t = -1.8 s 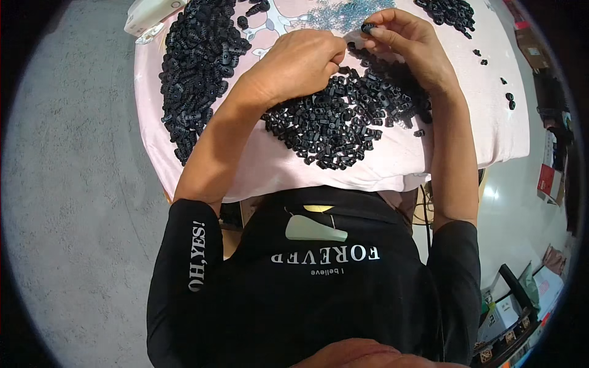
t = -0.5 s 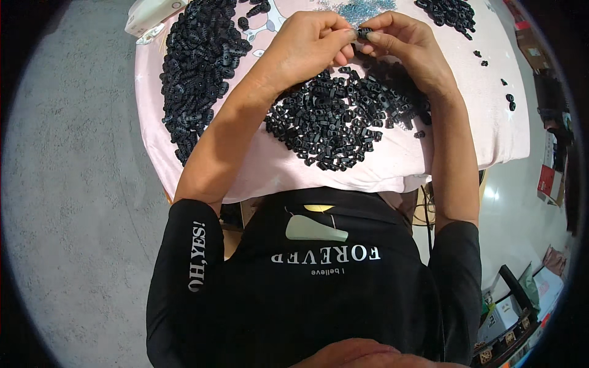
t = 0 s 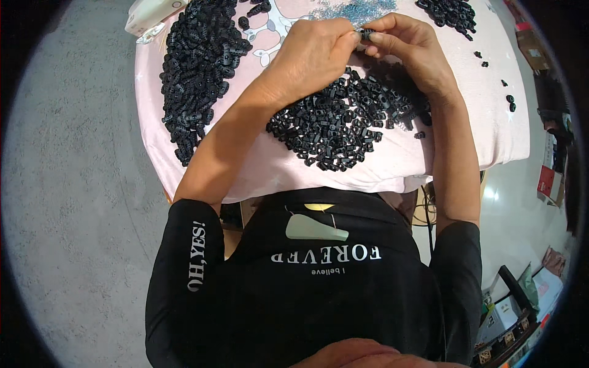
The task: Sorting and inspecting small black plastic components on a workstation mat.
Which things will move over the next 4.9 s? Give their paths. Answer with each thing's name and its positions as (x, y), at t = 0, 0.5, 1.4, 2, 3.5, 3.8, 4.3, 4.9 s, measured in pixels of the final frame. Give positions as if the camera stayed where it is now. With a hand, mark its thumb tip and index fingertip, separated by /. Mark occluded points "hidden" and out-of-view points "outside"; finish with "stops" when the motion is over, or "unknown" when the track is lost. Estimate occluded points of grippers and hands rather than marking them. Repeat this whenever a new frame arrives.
black plastic cord lock body: (364, 34) (364, 30) (368, 42) (351, 20) hidden hidden hidden hidden
small black plastic insert: hidden hidden hidden hidden (354, 35) (362, 40) (366, 38) (377, 28)
left hand: (353, 38)/(346, 44) (358, 35)/(351, 43) (366, 55)/(378, 33) (352, 30)/(356, 18) (352, 39)/(350, 33) (362, 41)/(358, 36) (364, 44)/(359, 35) (322, 31)/(320, 28)
right hand: (372, 39)/(365, 33) (371, 33)/(361, 24) (369, 39)/(358, 17) (374, 35)/(360, 21) (375, 33)/(370, 32) (368, 41)/(364, 40) (374, 40)/(370, 36) (381, 30)/(374, 23)

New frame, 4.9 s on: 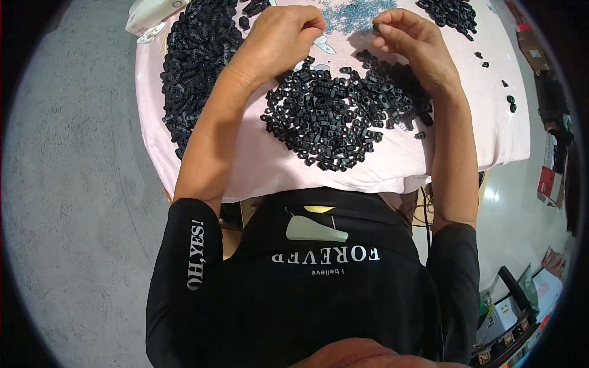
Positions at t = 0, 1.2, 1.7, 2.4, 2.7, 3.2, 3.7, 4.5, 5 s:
small black plastic insert: (376, 28) (377, 27) (375, 30) (379, 21) (378, 22) (366, 32) (363, 32) hidden hidden
black plastic cord lock body: hidden hidden hidden (349, 57) (349, 57) (349, 57) (349, 57) (350, 60) (364, 32)
left hand: (321, 30)/(320, 27) (356, 65)/(351, 60) (348, 51)/(351, 46) (302, 29)/(301, 29) (304, 32)/(305, 31) (358, 36)/(358, 29) (358, 34)/(358, 36) (330, 51)/(329, 44) (331, 32)/(332, 30)
right hand: (381, 29)/(374, 22) (378, 31)/(371, 24) (372, 35)/(368, 27) (378, 28)/(369, 19) (378, 28)/(367, 19) (367, 37)/(360, 16) (362, 40)/(353, 15) (354, 60)/(353, 47) (370, 34)/(368, 31)

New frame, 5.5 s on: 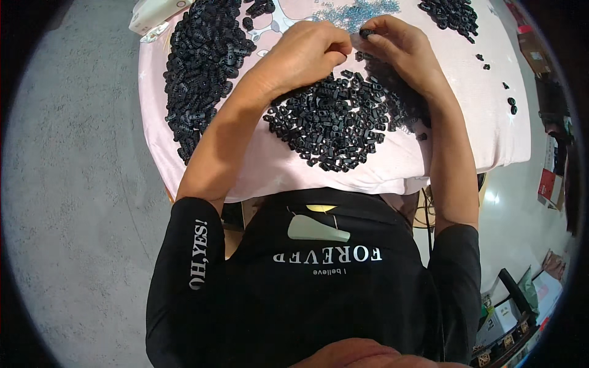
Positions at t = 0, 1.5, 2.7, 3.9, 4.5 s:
left hand: (339, 51)/(341, 45) (305, 35)/(309, 34) (354, 34)/(355, 28) stops
right hand: (372, 36)/(365, 29) (375, 34)/(370, 29) (366, 40)/(360, 34) (366, 44)/(367, 43) (364, 42)/(364, 42)

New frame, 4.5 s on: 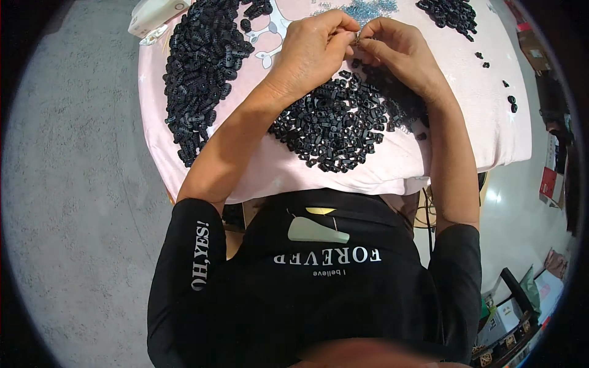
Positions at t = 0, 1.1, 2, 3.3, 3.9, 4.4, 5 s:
left hand: (350, 34)/(355, 30) (344, 30)/(352, 26) (349, 38)/(354, 33) (340, 22)/(344, 20) (348, 31)/(351, 27) (354, 38)/(353, 35) (332, 54)/(330, 47)
right hand: (362, 42)/(363, 42) (361, 44)/(360, 37) (362, 46)/(361, 38) (374, 37)/(370, 28) (371, 35)/(367, 24) (367, 41)/(360, 30) (379, 27)/(371, 14)

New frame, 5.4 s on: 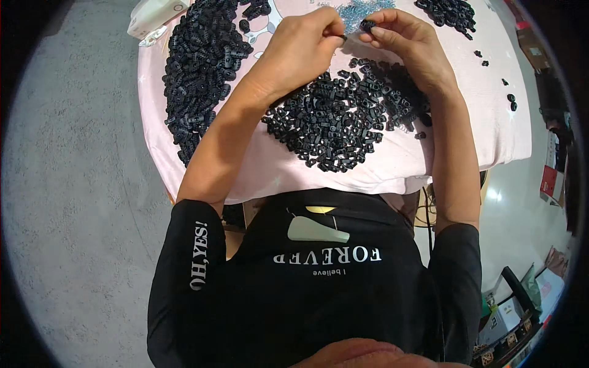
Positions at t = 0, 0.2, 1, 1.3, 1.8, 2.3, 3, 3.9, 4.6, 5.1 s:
black plastic cord lock body: (367, 26) (365, 30) (360, 37) (359, 38) (371, 34) (366, 32) (361, 34) stops
small black plastic insert: (342, 38) (350, 28) (352, 36) hidden hidden hidden hidden hidden hidden hidden
left hand: (338, 40)/(339, 35) (344, 29)/(346, 24) (347, 37)/(347, 37) (347, 37)/(349, 37) (358, 38)/(357, 32) (356, 37)/(358, 31) (347, 34)/(347, 37) (344, 35)/(349, 38) (338, 35)/(342, 34) (350, 33)/(355, 27)
right hand: (374, 31)/(368, 23) (370, 34)/(365, 26) (367, 39)/(359, 34) (367, 39)/(357, 32) (389, 39)/(379, 22) (372, 34)/(363, 23) (368, 35)/(360, 26) (367, 33)/(357, 26) (365, 35)/(356, 25) (362, 32)/(358, 11)

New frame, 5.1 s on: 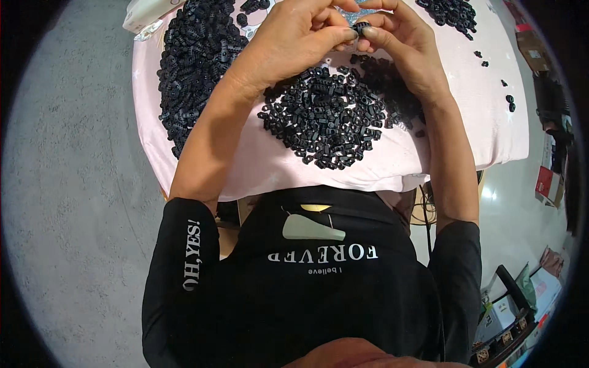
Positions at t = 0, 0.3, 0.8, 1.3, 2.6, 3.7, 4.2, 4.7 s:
black plastic cord lock body: (361, 29) (361, 37) (363, 44) (318, 6) (261, 15) stops
black plastic cord lock body: hidden hidden hidden hidden hidden (332, 57) (347, 38) (358, 32)
left hand: (351, 28)/(357, 23) (351, 45)/(375, 28) (358, 55)/(381, 39) (314, 15)/(317, 9) (340, 40)/(340, 40) (335, 64)/(332, 53) (343, 39)/(351, 33) (352, 36)/(355, 31)
right hand: (364, 28)/(361, 7) (372, 38)/(363, 3) (376, 47)/(365, 8) (375, 18)/(364, 5) (375, 38)/(373, 34) (372, 34)/(364, 31) (362, 45)/(360, 38) (367, 28)/(361, 27)

